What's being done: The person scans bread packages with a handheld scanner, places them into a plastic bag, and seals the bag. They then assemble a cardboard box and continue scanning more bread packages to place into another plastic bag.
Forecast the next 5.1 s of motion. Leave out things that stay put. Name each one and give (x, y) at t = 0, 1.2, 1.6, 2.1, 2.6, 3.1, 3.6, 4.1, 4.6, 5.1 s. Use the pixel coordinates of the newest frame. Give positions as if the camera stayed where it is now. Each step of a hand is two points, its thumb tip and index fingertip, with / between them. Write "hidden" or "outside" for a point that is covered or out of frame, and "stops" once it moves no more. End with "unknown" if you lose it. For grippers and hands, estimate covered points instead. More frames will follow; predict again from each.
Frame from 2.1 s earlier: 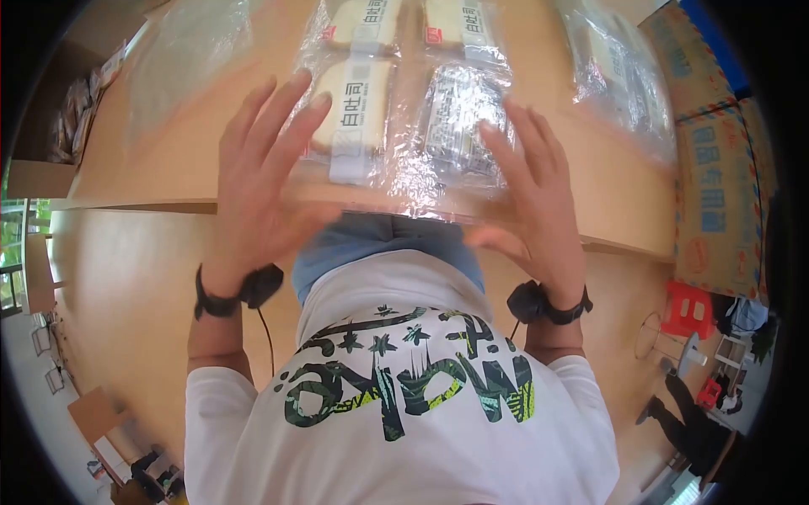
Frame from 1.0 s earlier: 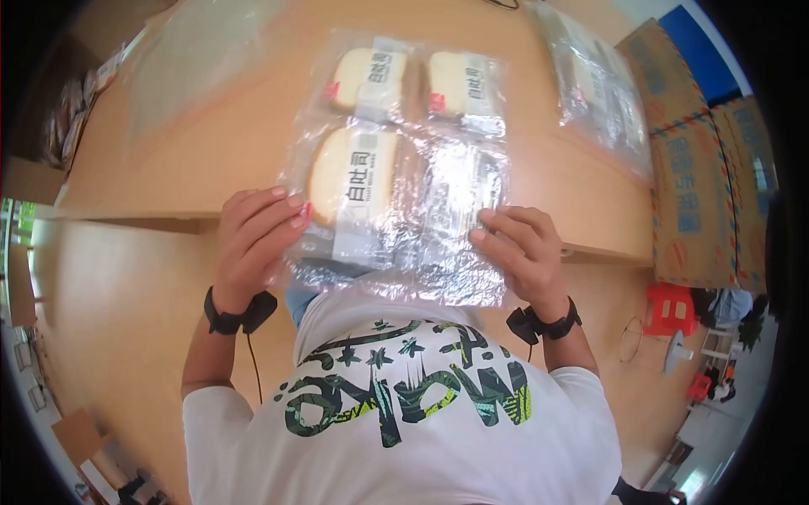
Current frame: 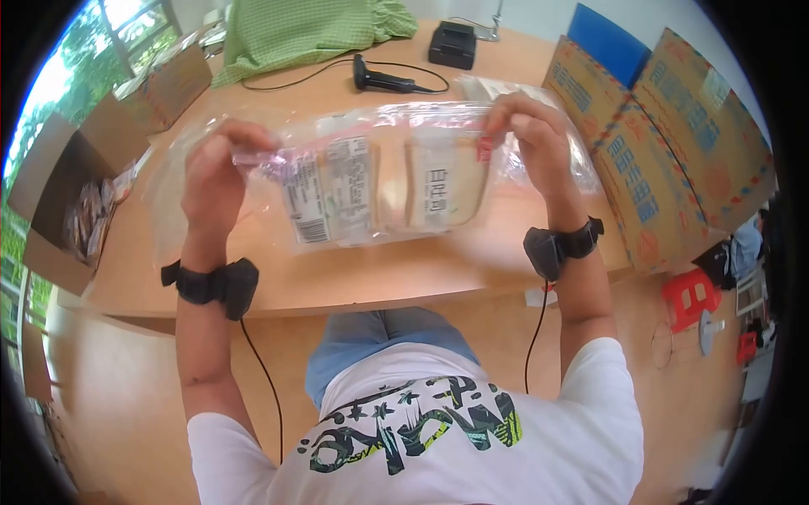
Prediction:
clear zip bag filled with bread packs: (377, 170) hidden (532, 128) (527, 129) (533, 130) (544, 133) (539, 127) (531, 127) (542, 134) (541, 134)
wrapped white toast slice: (447, 181) hidden (564, 145) (561, 144) (574, 146) (577, 161) (587, 177) (596, 193) (595, 215) (578, 189)
left hand: (230, 144)/(256, 146) (503, 19)/(508, 13) (519, 163)/(524, 163) (498, 171)/(511, 164) (559, 184)/(567, 173) (583, 146)/(579, 147) (581, 171)/(572, 153) (566, 147)/(566, 130) (577, 131)/(570, 128) (575, 133)/(571, 127)
right hand: (504, 112)/(492, 127) (610, 82)/(612, 76) (600, 176)/(596, 167) (585, 174)/(584, 147) (604, 184)/(607, 171) (597, 192)/(593, 178) (573, 189)/(572, 168) (622, 207)/(613, 196) (587, 215)/(576, 210) (597, 202)/(587, 197)

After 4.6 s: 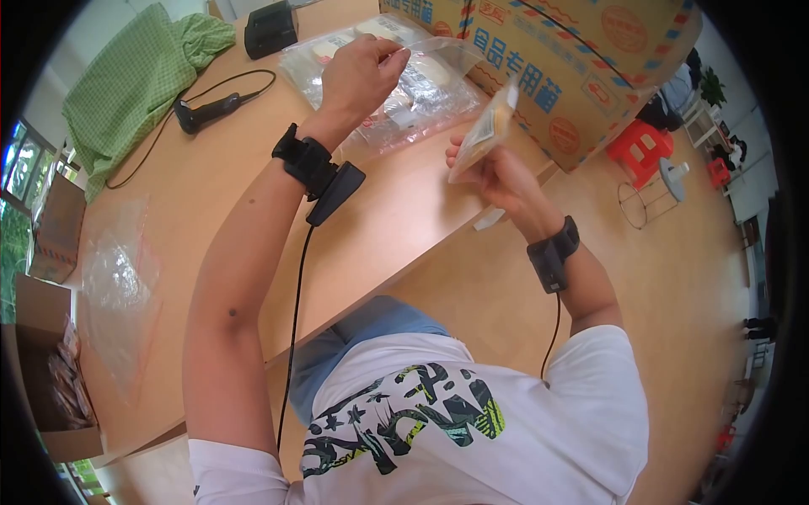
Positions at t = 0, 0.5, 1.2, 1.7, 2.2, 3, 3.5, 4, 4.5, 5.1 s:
wrapped white toast slice: (484, 133) (453, 112) (424, 66) (430, 72) (430, 71) (424, 71) (418, 72) (416, 68) (414, 76) (396, 69)
left hand: (407, 54)/(401, 53) (406, 58)/(401, 52) (418, 103)/(424, 94) (375, 146)/(392, 126) (357, 149)/(373, 137) (322, 138)/(337, 130) (376, 140)/(382, 122) (360, 133)/(379, 122) (357, 161)/(356, 152) (277, 217)/(269, 216)
right hand: (471, 140)/(454, 140) (479, 119)/(466, 117) (448, 78)/(446, 69) (469, 92)/(467, 88) (497, 90)/(501, 86) (481, 88)/(481, 73) (471, 96)/(466, 79) (460, 98)/(460, 75) (463, 103)/(464, 78) (396, 126)/(378, 107)

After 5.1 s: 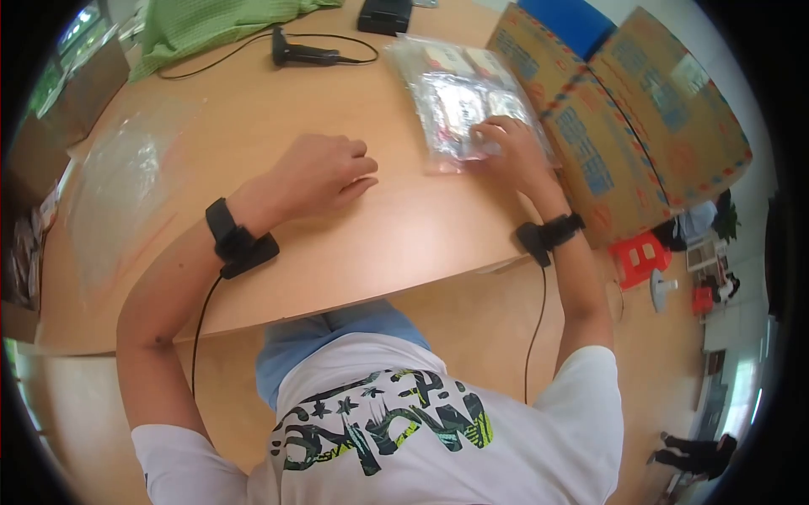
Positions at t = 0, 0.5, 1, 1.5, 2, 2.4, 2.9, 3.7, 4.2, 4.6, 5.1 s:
wrapped white toast slice: hidden hidden hidden hidden hidden hidden hidden (72, 192) (230, 193) (270, 154) (272, 156)
wrapped white toast slice: hidden hidden hidden hidden hidden (32, 184) (130, 194) stops
wrapped white toast slice: hidden hidden hidden (47, 208) (51, 203) (32, 196) (124, 247) stops
left hand: (369, 181)/(359, 177) (224, 243)/(222, 229) (117, 266)/(112, 238) (57, 219)/(39, 212) (56, 209)/(47, 212) (30, 206)/(33, 206) (42, 263)/(33, 245) (56, 218)/(65, 209) (207, 226)/(205, 184) (216, 121)/(226, 117) (237, 136)/(245, 133)
right hand: (483, 155)/(479, 133) (476, 162)/(459, 132) (223, 214)/(204, 200) (177, 218)/(178, 215) (172, 217)/(172, 214) (175, 212)/(175, 212) (184, 211)/(186, 210) (173, 192)/(173, 186) (256, 123)/(244, 143) (321, 163)/(314, 162) (312, 151)/(308, 162)

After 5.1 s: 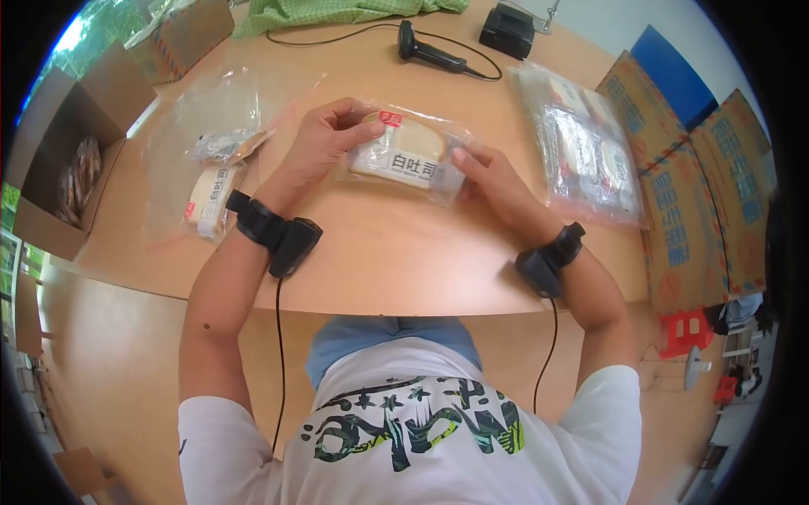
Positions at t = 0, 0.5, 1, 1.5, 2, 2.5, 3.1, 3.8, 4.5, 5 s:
wrapped white toast slice: (408, 151) (388, 157) (396, 172) (396, 174) (358, 174) stops
wrapped white toast slice: (231, 144) (231, 144) (231, 144) (231, 144) (231, 144) (252, 78) (406, 99) (377, 80) (400, 89) (398, 84)
left hand: (378, 121)/(382, 119) (355, 105)/(369, 113) (338, 120)/(351, 111) (372, 161)/(372, 121) (323, 135)/(322, 102) (204, 83)/(213, 77) (341, 109)/(348, 123) (330, 99)/(342, 97) (321, 122)/(354, 104) (322, 104)/(326, 91)
right hand: (450, 158)/(439, 167) (441, 172)/(434, 185) (463, 180)/(443, 174) (435, 196)/(434, 164) (415, 221)/(402, 197) (387, 148)/(383, 115) (450, 74)/(443, 71) (456, 72)/(433, 82) (452, 80)/(430, 68) (471, 64)/(423, 51)

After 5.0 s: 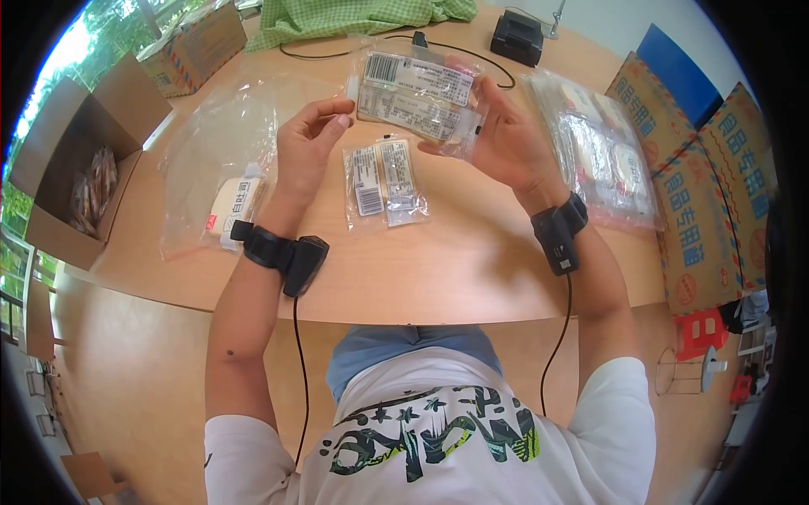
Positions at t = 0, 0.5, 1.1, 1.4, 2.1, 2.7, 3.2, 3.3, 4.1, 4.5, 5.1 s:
wrapped white toast slice: (417, 96) (423, 93) (387, 179) (392, 181) (419, 201) stops
wrapped white toast slice: (235, 208) (235, 208) (237, 207) (215, 179) (426, 151) (368, 181) (338, 143) (330, 162) (354, 139) (364, 79) (363, 91)
black handheld barcode scanner: (427, 45) (427, 45) (427, 45) (427, 45) (427, 45) (427, 45) (399, 58) (393, 62) (426, 34) (438, 73) (390, 104)
left hand: (346, 117)/(349, 104) (320, 106)/(321, 95) (248, 221)/(235, 192) (198, 183)/(204, 173) (373, 99)/(375, 97) (324, 192)/(369, 148) (313, 175)/(347, 146) (306, 159)/(340, 135) (342, 144)/(321, 136) (347, 95)/(332, 81) (353, 108)/(340, 90)
right hand: (490, 75)/(443, 64) (492, 81)/(454, 71) (400, 238)/(387, 205) (397, 215)/(386, 181) (457, 121)/(441, 114) (449, 79)/(455, 56) (431, 82)/(431, 60) (427, 86)/(427, 64) (469, 83)/(468, 83) (456, 130)/(452, 103) (448, 141)/(440, 112)

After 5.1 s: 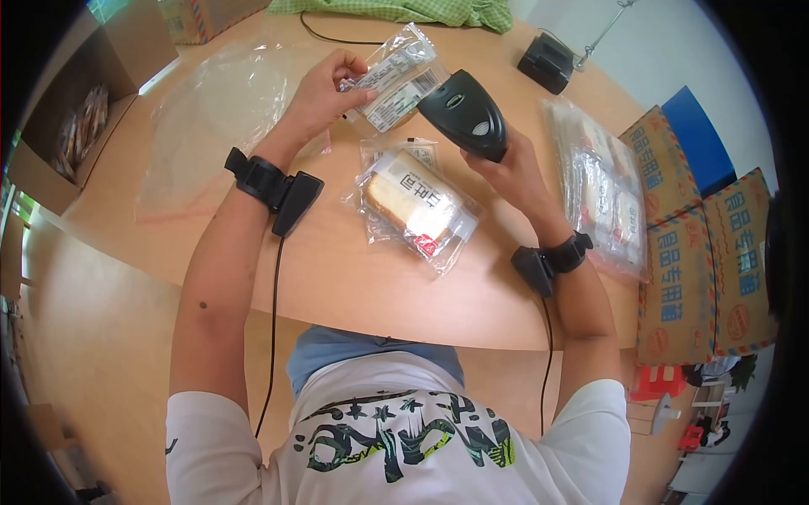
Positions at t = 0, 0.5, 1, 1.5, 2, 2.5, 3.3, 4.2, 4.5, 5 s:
wrapped white toast slice: (401, 192) (401, 192) (401, 192) (401, 192) (401, 192) (401, 192) (401, 192) (401, 192) (401, 192) (414, 204)
wrapped white toast slice: (418, 206) (418, 206) (427, 215) (387, 81) (363, 49) (439, 106) (397, 60) (405, 67) (404, 67) (379, 92)
wrapped white toast slice: (393, 81) (379, 93) (370, 109) stops
black handheld barcode scanner: (471, 120) (493, 109) (530, 101) (514, 102) (507, 102) (528, 95) (510, 102) (477, 113) (477, 114) (539, 89)
left hand: (374, 95)/(364, 73) (361, 97)/(353, 76) (400, 229)/(442, 180) (359, 75)/(380, 79) (353, 58)/(365, 58) (391, 62)/(385, 57) (378, 62)/(370, 54) (395, 68)/(381, 55) (391, 66)/(376, 55) (414, 191)/(432, 138)
right hand: (466, 154)/(466, 122) (477, 137)/(482, 116) (502, 119)/(514, 123) (495, 128)/(500, 111) (492, 137)/(496, 106) (504, 124)/(509, 105) (488, 133)/(495, 106) (464, 140)/(472, 119) (462, 144)/(471, 118) (509, 113)/(519, 113)

